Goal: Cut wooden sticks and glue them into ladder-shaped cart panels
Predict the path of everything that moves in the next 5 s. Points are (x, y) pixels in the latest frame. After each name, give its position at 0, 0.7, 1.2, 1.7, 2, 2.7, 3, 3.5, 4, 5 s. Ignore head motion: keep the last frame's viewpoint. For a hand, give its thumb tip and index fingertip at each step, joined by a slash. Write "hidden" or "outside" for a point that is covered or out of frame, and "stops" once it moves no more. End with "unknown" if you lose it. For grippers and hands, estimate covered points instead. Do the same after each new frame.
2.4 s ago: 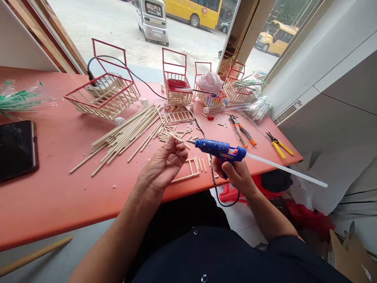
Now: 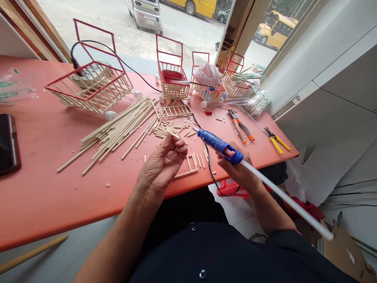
blue hot glue gun: (223, 148) (247, 131) stops
short wooden stick: (176, 135) (165, 142) (173, 148) (175, 147) (173, 147) (184, 153) (188, 150) (197, 151) (191, 148) (178, 147)
ladder-shaped wooden stick frame: (184, 166) (184, 166) (184, 166) (184, 166) (184, 166) (184, 166) (184, 166) (175, 168) (170, 164) (167, 165)
left hand: (169, 133)/(170, 136) (171, 125)/(162, 146) (179, 137)/(170, 153) (183, 146)/(169, 153) (182, 146)/(169, 152) (189, 152)/(182, 150) (194, 154)/(186, 154) (173, 160)/(172, 161) (173, 153)/(171, 157) (173, 154)/(168, 159)
right hand: (214, 158)/(218, 154) (245, 137)/(248, 131) (247, 139)/(250, 132) (244, 143)/(241, 144) (241, 145)/(238, 143) (182, 153)/(186, 155) (183, 158)/(188, 160) (193, 156)/(199, 156) (190, 150)/(193, 153) (180, 148)/(181, 150)

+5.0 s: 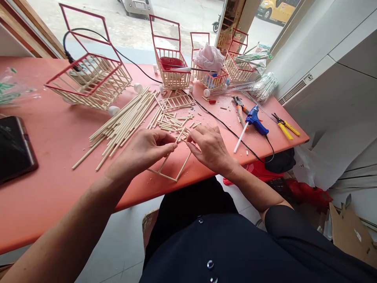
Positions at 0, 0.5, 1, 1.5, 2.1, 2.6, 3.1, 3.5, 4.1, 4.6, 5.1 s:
short wooden stick: (184, 139) (185, 140) (185, 137) (179, 129) (183, 135) (187, 153) (191, 133) stops
ladder-shaped wooden stick frame: (176, 157) (176, 158) (176, 151) (178, 139) (180, 146) (172, 160) (178, 136) (178, 132) (178, 134) stops
left hand: (181, 145)/(177, 151) (182, 146)/(175, 152) (177, 144)/(175, 146) (175, 135)/(171, 136) (180, 139)/(174, 146) (179, 154)/(172, 149) (166, 118)/(164, 116) (189, 135)/(189, 141) (192, 136)/(188, 145) (191, 136)/(185, 147) (187, 131)/(181, 147)
right hand: (187, 140)/(188, 142) (185, 141)/(188, 142) (199, 132)/(198, 137) (183, 142)/(184, 145) (189, 140)/(188, 143) (187, 150)/(199, 153) (191, 128)/(200, 138) (191, 126)/(200, 136) (191, 127)/(200, 138) (191, 128)/(198, 139) (193, 127)/(201, 138)

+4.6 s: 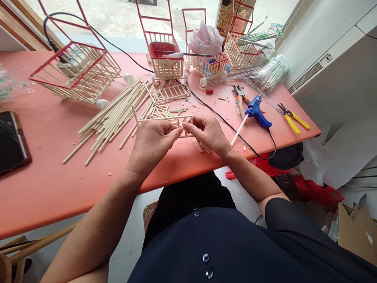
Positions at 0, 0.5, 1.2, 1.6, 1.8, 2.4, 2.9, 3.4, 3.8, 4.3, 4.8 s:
blue hot glue gun: (256, 110) (256, 110) (256, 110) (256, 110) (256, 110) (256, 110) (256, 110) (256, 110) (256, 110) (256, 110) (287, 88)
short wooden stick: (178, 125) (181, 126) (179, 130) (181, 130) (182, 130) (182, 131) (180, 131) (167, 123) hidden hidden hidden
ladder-shaped wooden stick frame: (166, 127) (168, 126) (167, 133) (169, 133) (171, 134) (171, 135) (169, 135) (159, 128) (161, 109) (161, 104) (160, 100)
left hand: (181, 129)/(175, 141) (175, 124)/(169, 141) (167, 117)/(169, 125) (168, 120)/(172, 127) (170, 121)/(173, 129) (170, 122)/(173, 130) (169, 123)/(172, 130) (153, 114)/(155, 125) (155, 94)/(153, 112) (156, 84)/(156, 96) (151, 84)/(151, 100)
right hand: (178, 121)/(191, 132) (180, 120)/(194, 132) (178, 124)/(188, 133) (172, 124)/(184, 133) (172, 124)/(186, 134) (172, 126)/(186, 134) (172, 130)/(184, 135) (197, 106)/(195, 112) (261, 115)/(264, 106) (259, 120)/(260, 113) (268, 100)/(262, 104)

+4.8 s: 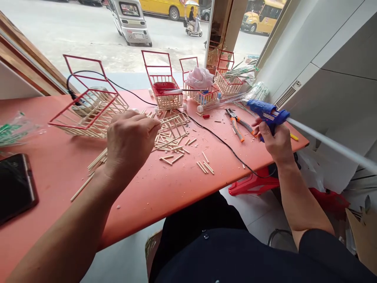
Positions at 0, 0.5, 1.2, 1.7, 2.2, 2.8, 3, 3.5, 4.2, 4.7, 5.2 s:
blue hot glue gun: (270, 115) (195, 143) (188, 144) (188, 144) (190, 145) (193, 145) (194, 147) (196, 149) (195, 151) (195, 150) (209, 137)
ladder-shaped wooden stick frame: (165, 130) (165, 136) (163, 137) (163, 137) (164, 137) (164, 138) (163, 138) (164, 137) (164, 137) (164, 138) (162, 135)
left hand: (158, 120)/(156, 132) (152, 126)/(153, 142) (150, 132)/(150, 146) (150, 130)/(149, 145) (152, 130)/(152, 143) (151, 132)/(152, 144) (150, 130)/(148, 144) (151, 130)/(150, 144) stops
right hand: (256, 122)/(252, 125) (201, 151)/(206, 155) (197, 151)/(212, 157) (196, 151)/(212, 156) (197, 151)/(214, 156) (200, 151)/(212, 155) (198, 154)/(209, 155) (199, 154)/(207, 154) (198, 156)/(206, 155) (199, 155)/(207, 156) (208, 148)/(208, 152)

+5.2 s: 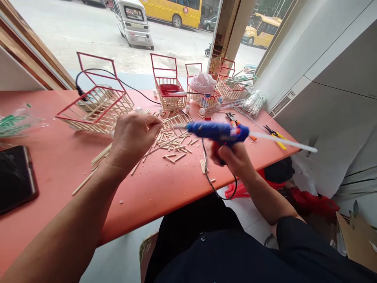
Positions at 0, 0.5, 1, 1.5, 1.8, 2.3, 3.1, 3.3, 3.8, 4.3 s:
blue hot glue gun: (221, 133) (260, 107) (235, 130) (226, 136) (223, 136) (223, 137) (226, 135) (229, 134) (227, 143) (227, 143)
ladder-shaped wooden stick frame: (168, 134) (167, 131) (186, 142) (184, 143) stops
right hand: (214, 146)/(211, 151) (257, 114)/(248, 125) (241, 136)/(236, 147) (229, 141)/(231, 152) (227, 141)/(232, 152) (228, 142)/(233, 153) (231, 140)/(234, 150) (236, 141)/(236, 151) (234, 150)/(237, 157) (235, 151)/(236, 157)

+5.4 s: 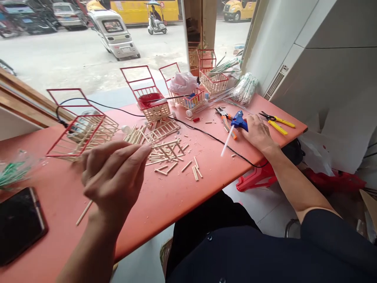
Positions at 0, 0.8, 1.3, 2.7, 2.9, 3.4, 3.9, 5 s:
ladder-shaped wooden stick frame: (158, 154) (153, 150) (152, 143) (149, 139) (150, 140) (150, 140) (142, 138) (148, 148)
left hand: (143, 155)/(154, 147) (143, 142)/(148, 145) (148, 136)/(152, 140) (160, 148)/(154, 147) (161, 150)/(155, 148) (161, 150)/(155, 148) (154, 146)/(146, 145) (142, 151)/(143, 149)
right hand: (237, 128)/(241, 122) (183, 136)/(187, 136) (158, 143)/(177, 144) (162, 136)/(174, 141) (161, 136)/(172, 140) (159, 138)/(174, 141) (164, 134)/(174, 136) (174, 135)/(171, 136)

